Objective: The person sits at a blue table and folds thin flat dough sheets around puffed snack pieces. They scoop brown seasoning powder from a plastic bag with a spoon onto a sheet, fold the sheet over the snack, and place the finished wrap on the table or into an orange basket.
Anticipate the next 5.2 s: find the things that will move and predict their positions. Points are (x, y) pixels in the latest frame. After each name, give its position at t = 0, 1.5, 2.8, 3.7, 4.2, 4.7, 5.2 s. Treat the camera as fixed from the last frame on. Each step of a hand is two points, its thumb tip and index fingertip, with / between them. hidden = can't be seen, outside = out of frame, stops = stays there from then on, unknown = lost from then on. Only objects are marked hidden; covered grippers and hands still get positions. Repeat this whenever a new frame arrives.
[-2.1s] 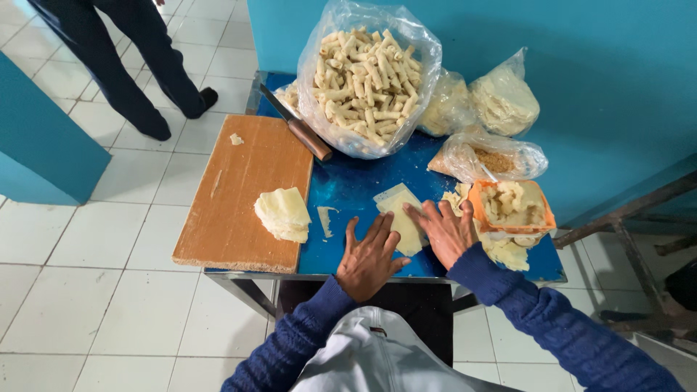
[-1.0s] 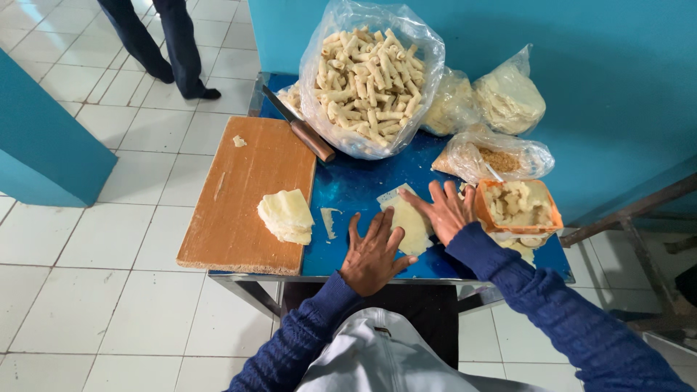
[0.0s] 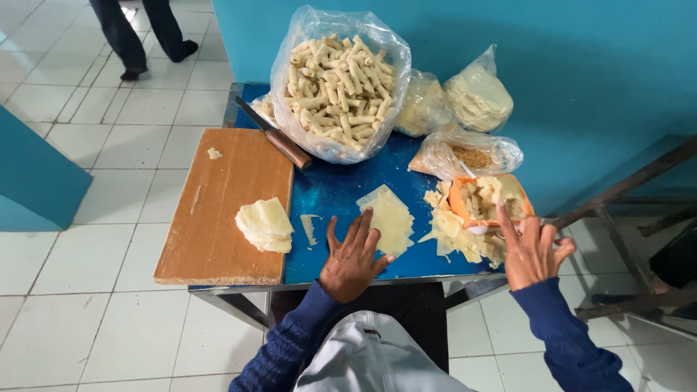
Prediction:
white plastic spoon: hidden (466, 170) (498, 155) (477, 178) (407, 233) (402, 241) (480, 153)
left hand: (392, 256)/(374, 237) (386, 253)/(371, 239) (369, 251)/(357, 239) (371, 247)/(359, 240) (371, 248)/(363, 236) (363, 244)/(362, 236) (367, 243)/(371, 234)
right hand: (523, 239)/(498, 206) (489, 176)/(484, 170) (518, 160)/(520, 163) (504, 185)/(498, 182) (428, 230)/(428, 236) (431, 246)/(422, 236) (498, 151)/(496, 151)

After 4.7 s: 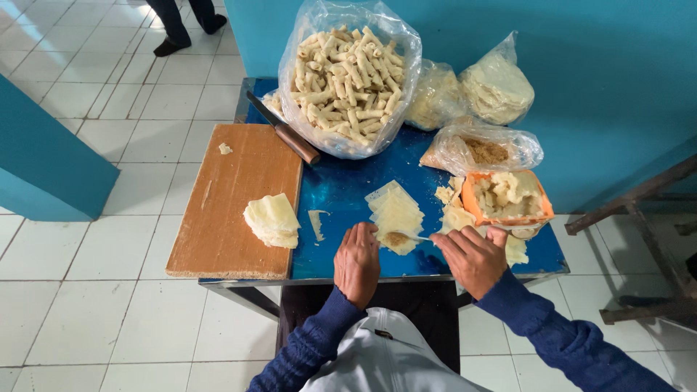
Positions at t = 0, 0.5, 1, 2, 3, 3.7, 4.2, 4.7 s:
white plastic spoon: (413, 237) (497, 147) (506, 161) stops
left hand: (373, 240)/(372, 231) (377, 239)/(380, 229) (381, 241)/(383, 227) (387, 248)/(387, 232) (393, 242)/(392, 237) (390, 246)/(390, 237) (388, 234)/(388, 228) (390, 237)/(391, 227)
right hand: (442, 242)/(434, 232) (516, 144)/(514, 145) (426, 242)/(426, 237) (420, 244)/(422, 219) (407, 231)/(403, 225) (402, 239)/(399, 232) (402, 232)/(402, 228) (401, 230)/(401, 224)

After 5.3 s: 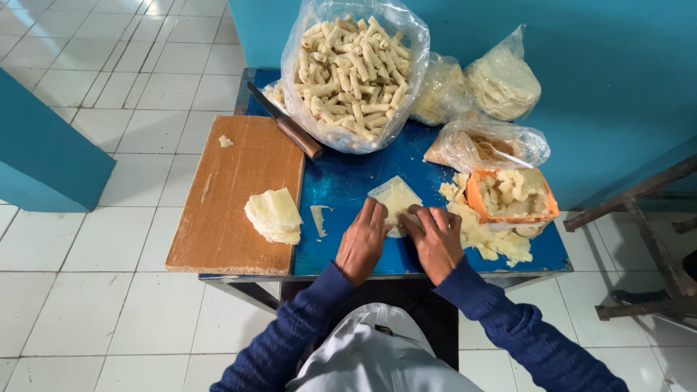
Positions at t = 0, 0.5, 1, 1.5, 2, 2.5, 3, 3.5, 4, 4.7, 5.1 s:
white plastic spoon: (513, 159) (513, 159) (513, 159) (513, 159) (513, 159) (513, 159) (513, 159) (513, 159) (510, 157) (506, 155) (494, 148)
thin dough sheet: (395, 223) (400, 209) (413, 191) (414, 201) (356, 58) hidden hidden hidden hidden hidden hidden
left hand: (389, 230)/(386, 215) (399, 258)/(396, 227) (403, 258)/(400, 228) (406, 256)/(401, 228) (404, 252)/(400, 227) (401, 253)/(400, 228) (390, 240)/(388, 228) (392, 242)/(389, 229) (394, 238)/(390, 226) (385, 231)/(373, 223) (382, 231)/(378, 222)
right hand: (412, 232)/(401, 216) (407, 210)/(389, 183) (420, 191)/(415, 168) (419, 201)/(412, 194) (366, 52)/(357, 44) (476, 101)/(464, 95) (475, 119)/(466, 113) (332, 75)/(327, 68) (376, 50)/(367, 37) (520, 152)/(519, 150) (514, 149)/(512, 153)

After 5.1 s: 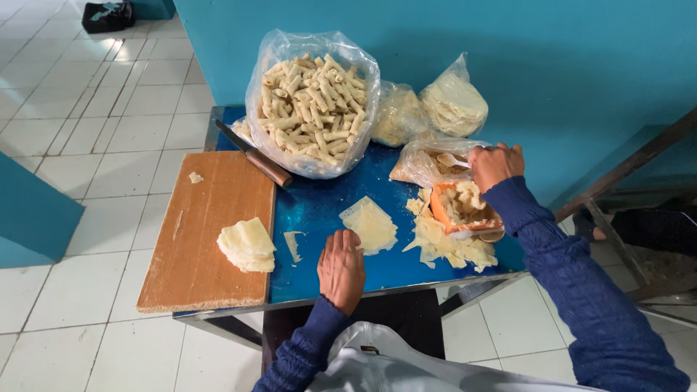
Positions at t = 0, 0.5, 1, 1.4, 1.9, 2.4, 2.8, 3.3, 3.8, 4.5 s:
white plastic spoon: (457, 162) (464, 166) (399, 236) (390, 239) (396, 239) (460, 166) (466, 170) stops
left hand: (360, 251)/(355, 243) (356, 251)/(350, 236) (362, 253)/(350, 233) (367, 250)/(358, 230) (371, 248)/(363, 230) (376, 259)/(370, 237) (375, 256)/(373, 237) (380, 261)/(375, 239) (373, 246)/(372, 242) (370, 235)/(368, 236)
right hand: (476, 162)/(474, 165) (480, 166)/(479, 165) (420, 231)/(421, 230) (421, 238)/(413, 232) (438, 242)/(422, 233) (475, 165)/(477, 168) (400, 241)/(403, 237) (398, 246)/(391, 242) (383, 232)/(385, 230) (382, 244)/(379, 233)

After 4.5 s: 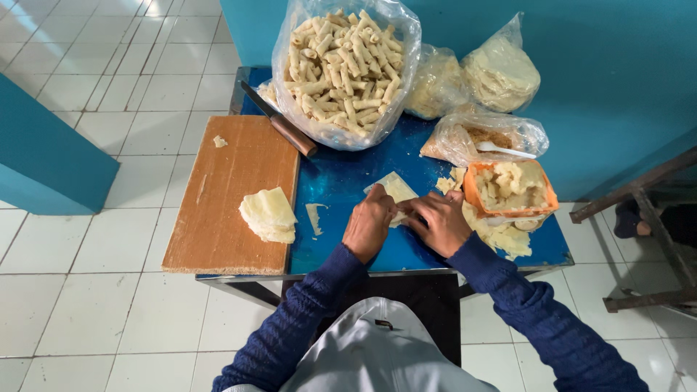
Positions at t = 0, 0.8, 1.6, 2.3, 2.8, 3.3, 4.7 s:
white plastic spoon: (504, 150) (504, 150) (504, 150) (504, 150) (504, 150) (498, 144) (481, 167)
thin dough sheet: (399, 210) (398, 209) (397, 201) (411, 148) hidden hidden hidden
left hand: (392, 212)/(390, 212) (394, 214)/(391, 213) (390, 228)/(388, 214) (414, 251)/(410, 220) (410, 254)/(411, 226) (405, 254)/(406, 226) (384, 219)/(371, 210)
right hand: (405, 222)/(402, 210) (402, 220)/(405, 213) (416, 212)/(397, 194) (412, 145)/(404, 119) (511, 124)/(503, 126) (522, 146)/(520, 146) (504, 171)/(499, 163)

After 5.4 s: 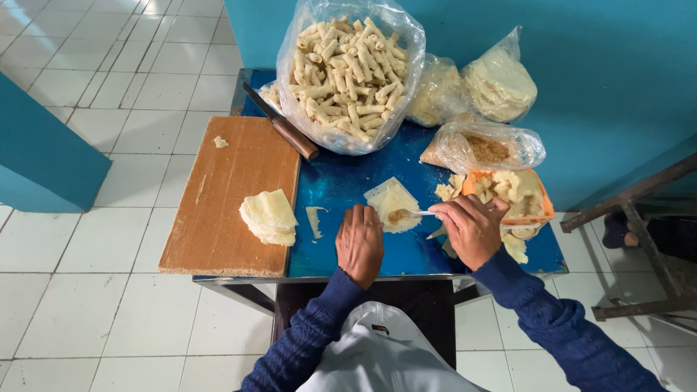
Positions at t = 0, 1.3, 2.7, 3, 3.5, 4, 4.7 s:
white plastic spoon: (416, 213) (499, 165) stops
left hand: (378, 224)/(373, 220) (380, 216)/(381, 210) (379, 223)/(381, 219) (387, 220)/(388, 218) (393, 237)/(389, 216) (387, 210)/(390, 208) (394, 218)/(390, 212)
right hand: (439, 213)/(434, 211) (443, 207)/(435, 202) (402, 215)/(383, 210) (425, 222)/(389, 201) (409, 219)/(409, 217) (403, 211)/(404, 208) (399, 221)/(402, 215)

